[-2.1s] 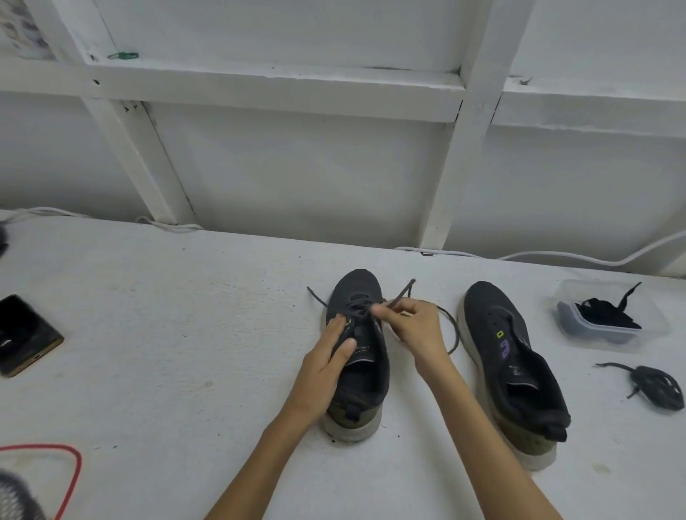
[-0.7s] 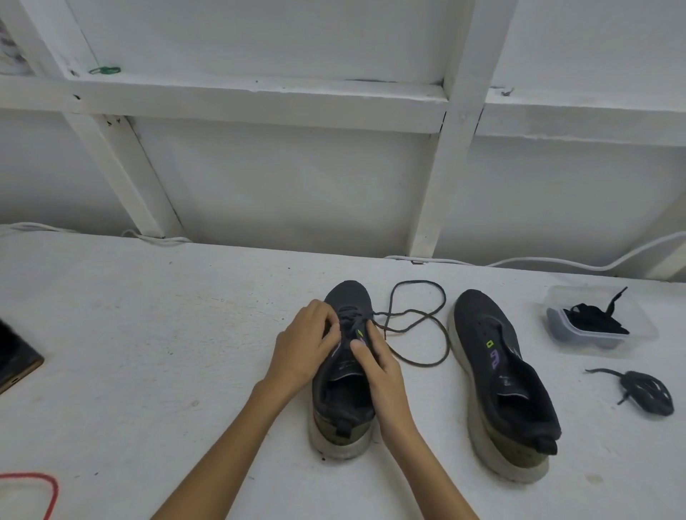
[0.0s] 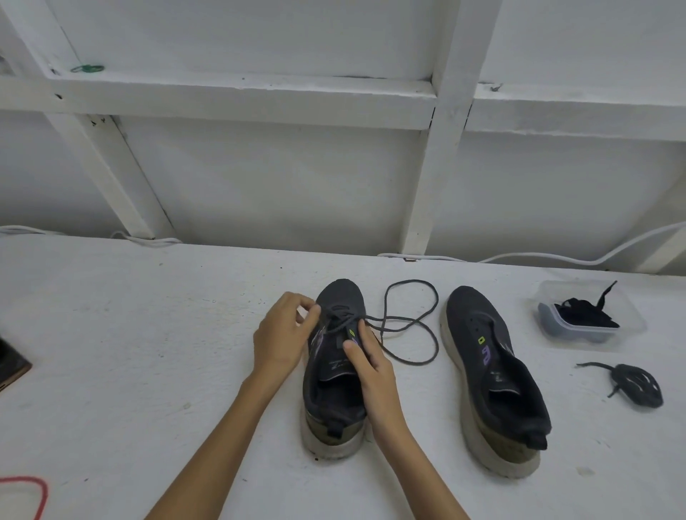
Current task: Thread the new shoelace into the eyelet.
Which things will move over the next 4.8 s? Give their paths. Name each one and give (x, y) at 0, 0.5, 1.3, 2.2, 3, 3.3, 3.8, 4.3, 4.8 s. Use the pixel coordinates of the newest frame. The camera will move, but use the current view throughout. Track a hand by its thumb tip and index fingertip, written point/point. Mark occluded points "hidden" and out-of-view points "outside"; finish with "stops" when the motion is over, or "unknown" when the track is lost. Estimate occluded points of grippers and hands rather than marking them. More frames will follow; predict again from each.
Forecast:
dark gray shoelace: (394, 319) (385, 319) (366, 318) (358, 319) (338, 318) stops
left hand: (316, 305)/(315, 312) (310, 303)/(308, 309) (326, 318)/(319, 325) (330, 324)/(324, 333) (290, 294)/(294, 306) (318, 317)/(318, 323) (317, 325)/(321, 325) (318, 326)/(323, 330) (296, 313)/(314, 332)
right hand: (343, 339)/(356, 313) (343, 337)/(359, 314) (346, 337)/(360, 314) (347, 339)/(361, 315) (345, 338)/(362, 318) (346, 339)/(361, 316) (344, 343)/(350, 320) (344, 343)/(350, 321) (358, 326)/(352, 319)

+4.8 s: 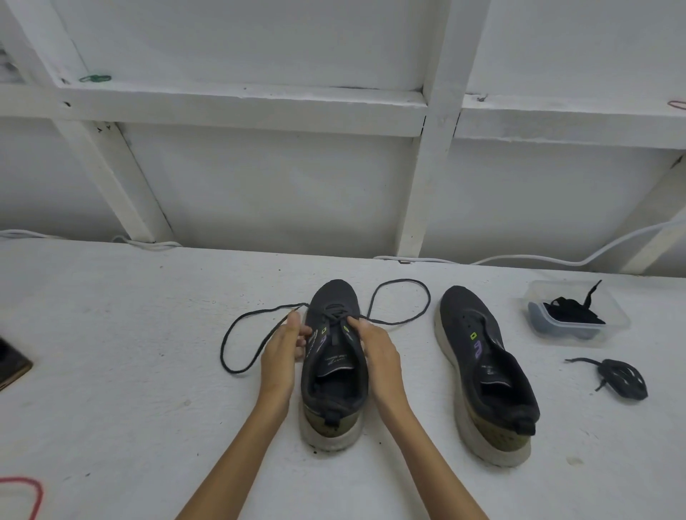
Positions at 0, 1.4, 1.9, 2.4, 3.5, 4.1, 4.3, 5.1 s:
dark gray shoelace: (334, 316) (331, 313) (338, 315) (351, 307) (384, 295) (395, 304) stops
left hand: (295, 311)/(312, 330) (343, 337)/(326, 309) (342, 335)/(332, 308) (341, 335)/(327, 310) (342, 336)/(324, 310) (342, 336)/(324, 311) (329, 321)/(328, 313) (326, 315)/(320, 320)
right hand: (355, 322)/(349, 317) (341, 304)/(354, 311) (345, 317)/(351, 320) (363, 297)/(366, 302) (402, 268)/(400, 277) (409, 277)/(408, 288) (352, 323)/(349, 325) (335, 338)/(348, 313)

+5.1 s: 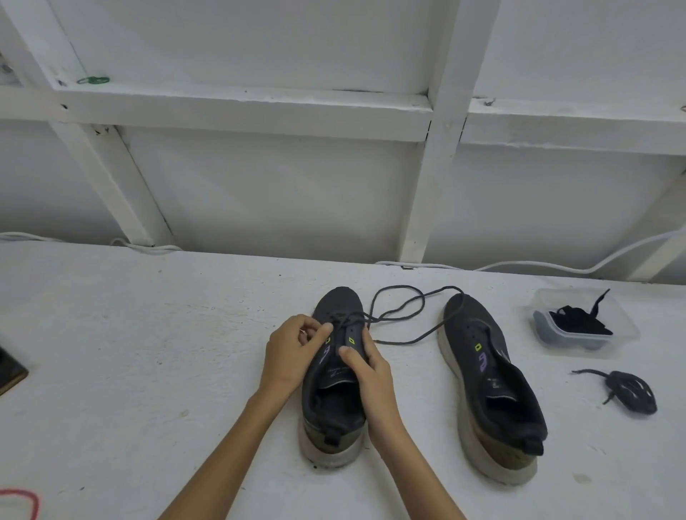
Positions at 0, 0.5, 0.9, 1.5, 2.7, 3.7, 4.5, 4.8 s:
dark gray shoelace: (399, 313) (394, 315) (384, 317) (379, 317) (362, 323) (353, 323) (331, 315) (341, 318)
left hand: (327, 323)/(321, 329) (327, 314)/(318, 319) (309, 295)/(305, 304) (320, 312)/(316, 318) (313, 312)/(313, 313) (294, 307)/(304, 318) (349, 344)/(336, 309) (351, 343)/(332, 308)
right hand: (336, 349)/(350, 322) (340, 349)/(355, 321) (341, 349)/(352, 322) (340, 348)/(352, 323) (340, 349)/(354, 322) (345, 336)/(354, 325) (350, 296)/(354, 300) (352, 319)/(353, 319)

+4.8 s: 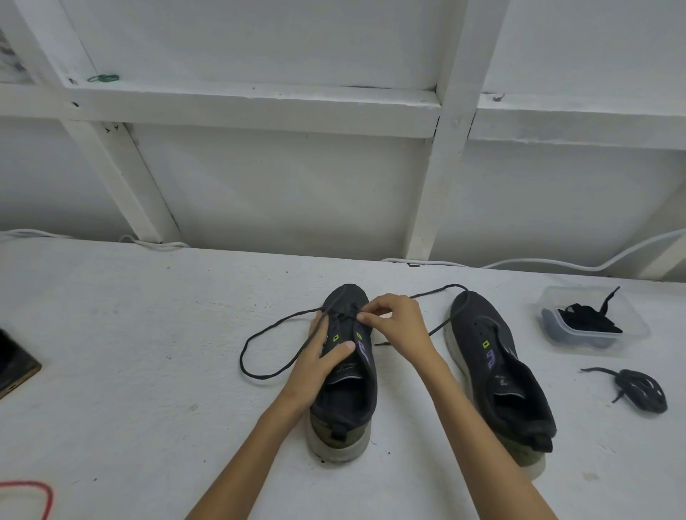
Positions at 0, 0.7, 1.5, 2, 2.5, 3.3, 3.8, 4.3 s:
dark gray shoelace: (348, 314) (359, 299) (370, 296) (381, 293) (376, 296) (394, 296) stops
right hand: (359, 316)/(360, 316) (371, 295)/(370, 299) (380, 279)/(383, 286) (388, 278)/(391, 288) (366, 292)/(374, 301) (400, 268)/(404, 281) (381, 286)/(385, 294) (404, 275)/(405, 284)

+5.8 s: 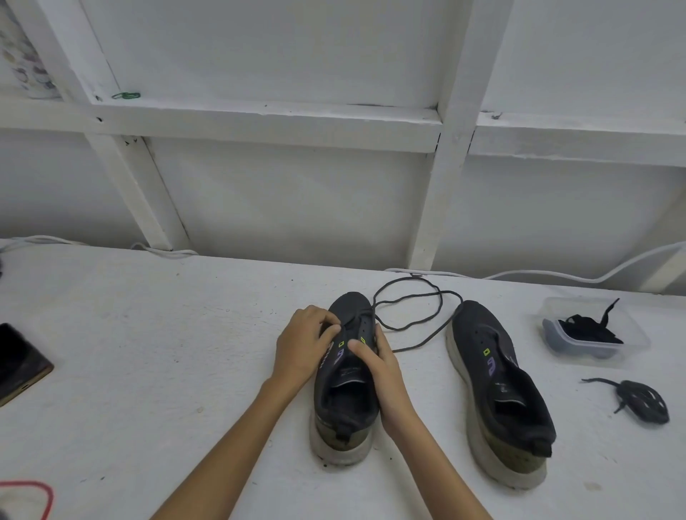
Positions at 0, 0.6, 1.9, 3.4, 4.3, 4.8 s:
dark gray shoelace: (409, 311) (397, 306) (382, 306) (337, 308) (319, 307) (318, 307)
left hand: (337, 324)/(338, 323) (319, 302)/(321, 306) (332, 283)/(323, 299) (301, 270)/(297, 280) (338, 317)/(333, 319) (340, 321)/(338, 319)
right hand: (345, 341)/(351, 318) (350, 347)/(364, 315) stops

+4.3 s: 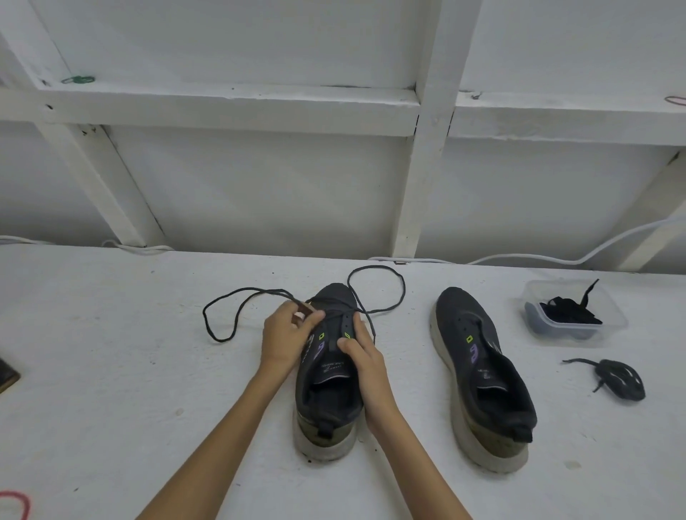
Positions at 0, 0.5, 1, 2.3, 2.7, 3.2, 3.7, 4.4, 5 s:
dark gray shoelace: (300, 300) (299, 300) (303, 300) (358, 318) (347, 343) (360, 325) (337, 330) (354, 318) (356, 335)
left hand: (320, 310)/(315, 312) (322, 314)/(320, 312) (314, 303)/(322, 308) (376, 297)/(427, 342) (376, 303)/(411, 325) (396, 329)/(436, 350) (357, 278)/(392, 276) (368, 295)/(417, 321) (368, 288)/(415, 320)
right hand: (334, 339)/(348, 310) (333, 339)/(346, 308) (336, 328)/(360, 300) (370, 264)/(373, 267) (356, 367)/(354, 359) (363, 291)/(354, 294) (342, 385)/(327, 390) (359, 277)/(363, 294) (362, 277)/(359, 288)

